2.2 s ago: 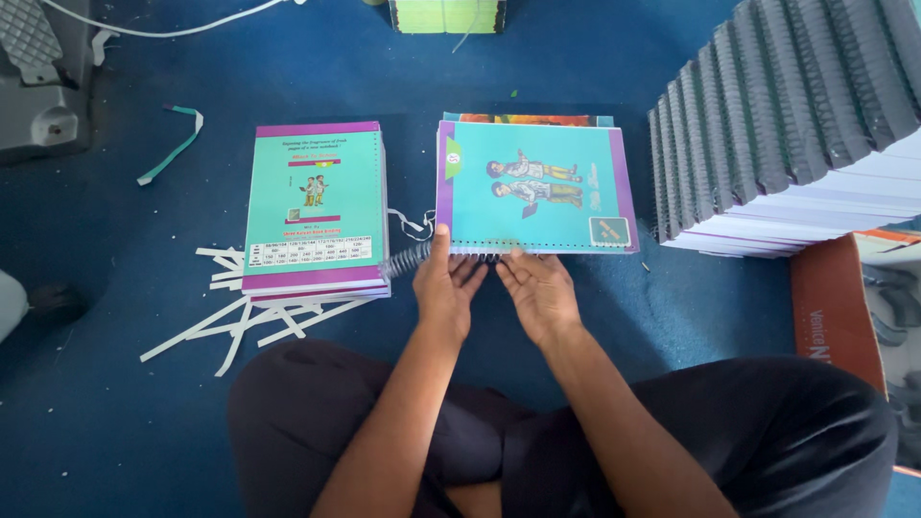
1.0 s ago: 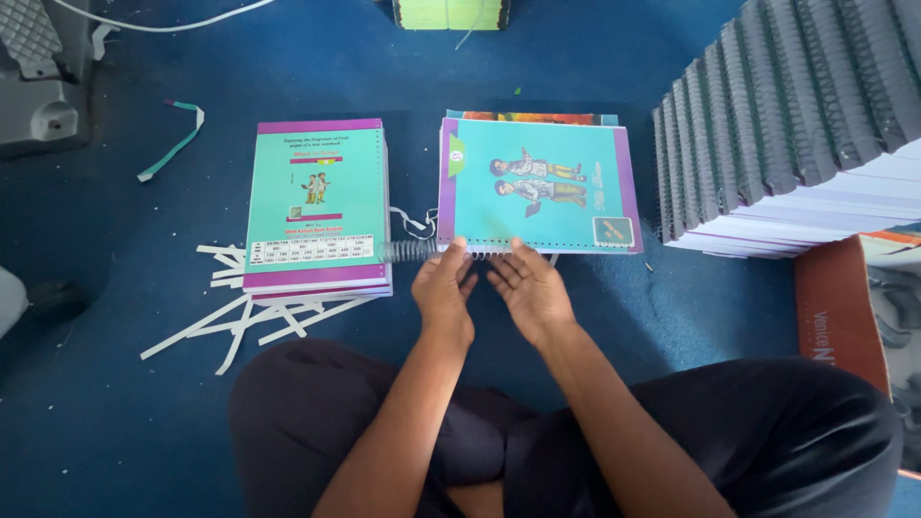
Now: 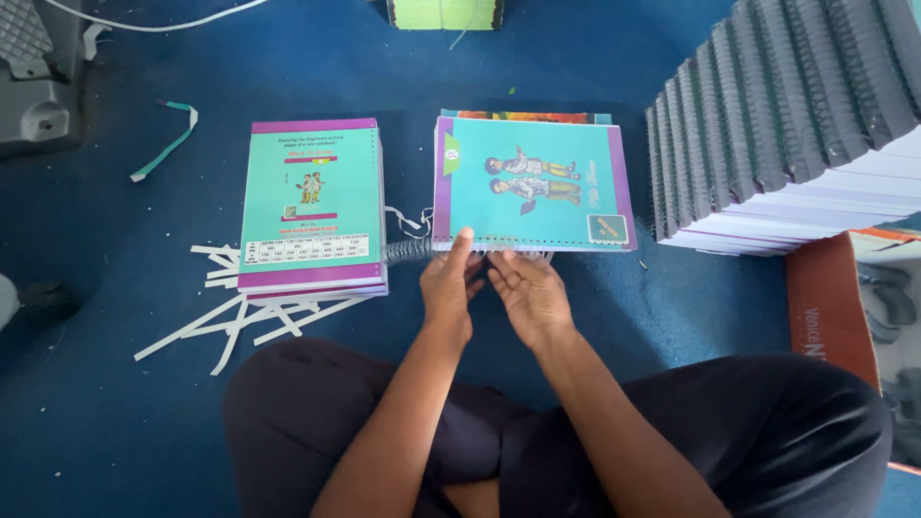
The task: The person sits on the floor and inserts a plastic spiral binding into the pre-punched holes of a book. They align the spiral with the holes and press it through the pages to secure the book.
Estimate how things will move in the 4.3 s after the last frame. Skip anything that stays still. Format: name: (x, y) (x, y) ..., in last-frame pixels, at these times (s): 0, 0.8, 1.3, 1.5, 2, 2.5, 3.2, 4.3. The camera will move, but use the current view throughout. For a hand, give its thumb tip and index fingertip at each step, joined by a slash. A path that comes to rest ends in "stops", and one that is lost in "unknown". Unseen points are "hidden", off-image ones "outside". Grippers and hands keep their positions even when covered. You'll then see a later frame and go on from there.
left hand: (464, 235)/(470, 245) (436, 226)/(453, 241) (451, 237)/(451, 240) (447, 230)/(449, 242) (450, 245)/(445, 241) (450, 229)/(448, 245) (454, 236)/(452, 236) (458, 237)/(452, 239)
right hand: (510, 253)/(513, 245) (548, 253)/(545, 252) (548, 252)/(543, 251) (546, 246)/(541, 252) (550, 245)/(532, 250) (544, 229)/(530, 252) (547, 231)/(535, 241) (551, 224)/(532, 248)

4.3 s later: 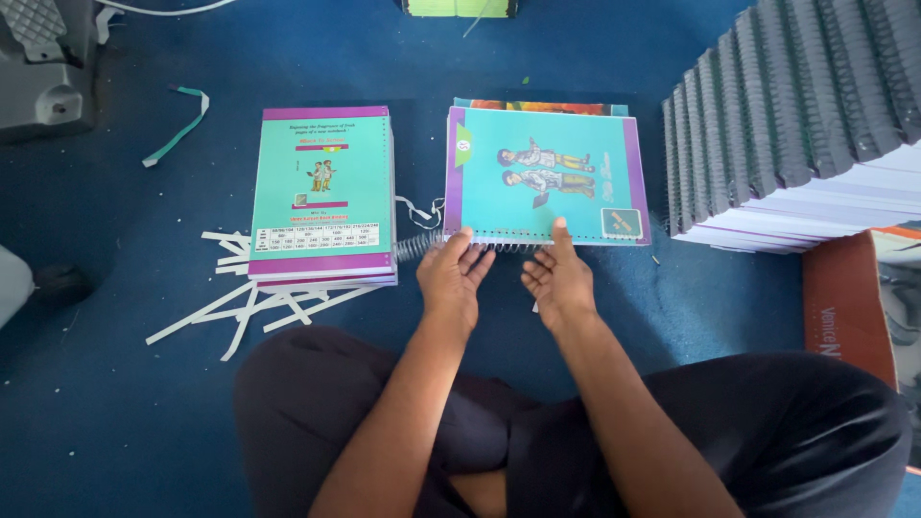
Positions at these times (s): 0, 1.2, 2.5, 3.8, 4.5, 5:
right hand: (561, 220)/(541, 245) (529, 238)/(522, 228) (529, 232)/(524, 241) (565, 239)/(560, 246) (564, 230)/(551, 242) (565, 231)/(550, 230)

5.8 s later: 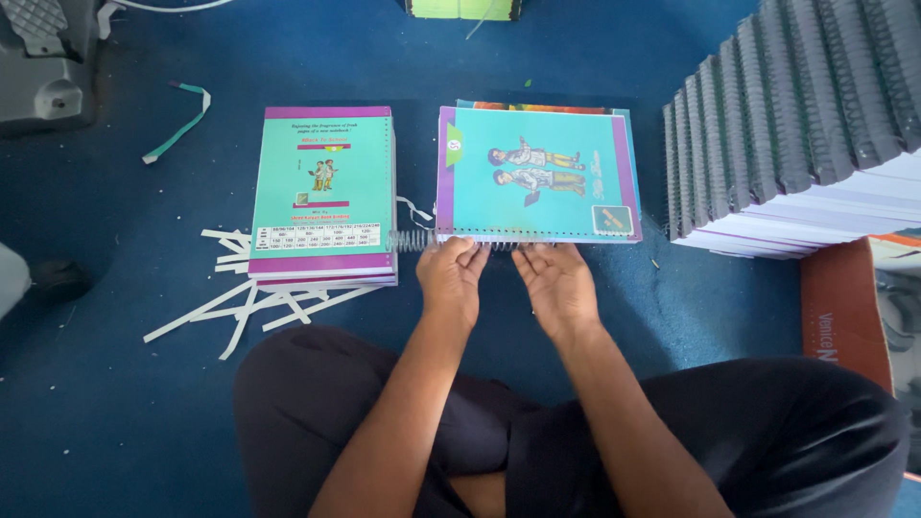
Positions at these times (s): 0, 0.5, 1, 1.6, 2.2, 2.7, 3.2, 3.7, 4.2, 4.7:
left hand: (467, 236)/(461, 226) (462, 222)/(466, 228) (477, 239)/(474, 232) (464, 229)/(467, 243) (462, 236)/(462, 231) (458, 240)/(453, 237) (468, 260)/(455, 233) (457, 234)/(459, 232) (460, 228)/(460, 228) (454, 217)/(460, 227)
right hand: (541, 244)/(541, 223) (556, 225)/(533, 232) (534, 234)/(529, 231) (535, 233)/(525, 230) (529, 230)/(527, 239) (568, 241)/(562, 238) (569, 238)/(566, 243) (567, 226)/(552, 245) (570, 222)/(546, 245) (538, 235)/(539, 226)

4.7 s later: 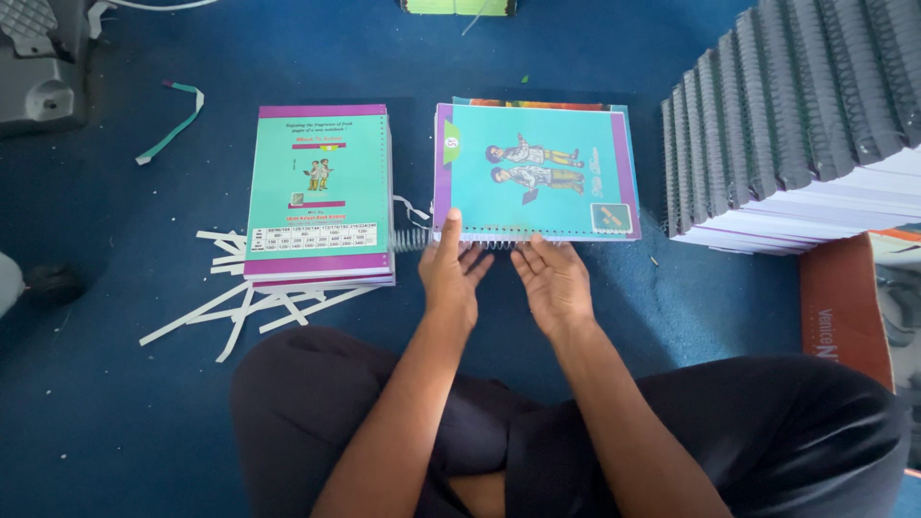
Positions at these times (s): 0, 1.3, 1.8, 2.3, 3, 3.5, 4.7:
left hand: (453, 219)/(459, 228) (456, 225)/(464, 238) (475, 238)/(473, 230) (458, 228)/(467, 228) (463, 223)/(468, 237) (464, 226)/(469, 235) (467, 233)/(463, 234)
right hand: (538, 236)/(539, 227) (525, 246)/(524, 232) (537, 230)/(530, 242) (532, 231)/(522, 237) (573, 239)/(562, 240) (574, 229)/(564, 243) (578, 225)/(559, 237)

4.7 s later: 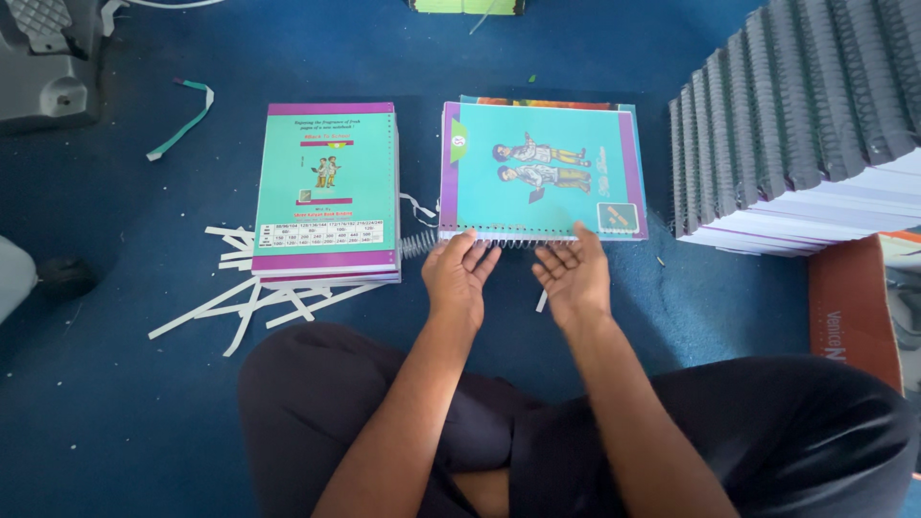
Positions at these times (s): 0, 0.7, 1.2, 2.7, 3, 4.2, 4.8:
right hand: (581, 225)/(562, 237) (574, 223)/(550, 231) (552, 225)/(546, 235) (537, 238)/(528, 236) (541, 231)/(527, 239) (545, 230)/(534, 238) (546, 252)/(538, 253)

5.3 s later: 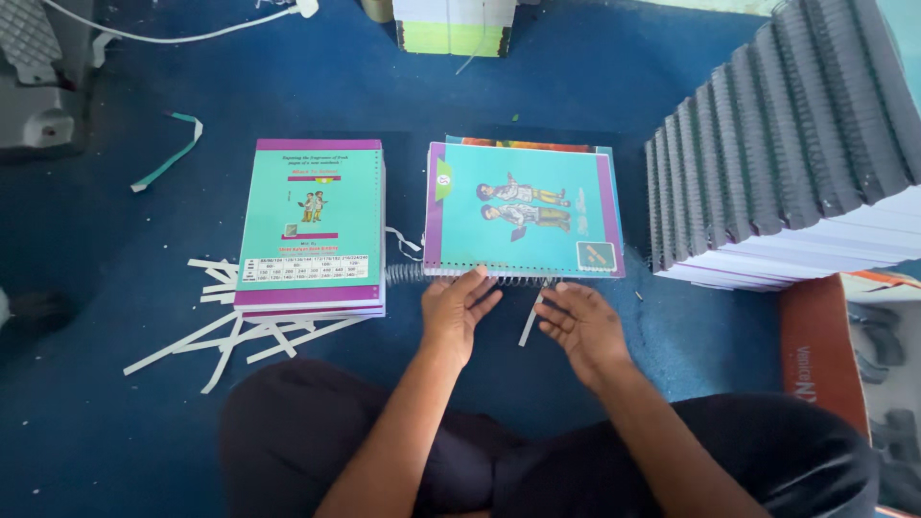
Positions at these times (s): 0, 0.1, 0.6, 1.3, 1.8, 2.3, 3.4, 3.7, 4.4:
left hand: (480, 269)/(475, 261) (483, 267)/(479, 264) (486, 263)/(481, 266) (474, 270)/(469, 265) (476, 262)/(474, 261) (479, 262)/(478, 261) (473, 252)/(475, 262) (459, 263)/(457, 260) (461, 264)/(455, 257)
right hand: (563, 289)/(559, 288) (563, 287)/(564, 286) (573, 277)/(572, 279) (574, 267)/(553, 288) (573, 260)/(555, 280) (572, 258)/(550, 273) (541, 272)/(545, 260) (545, 260)/(541, 271) (542, 262)/(540, 271)

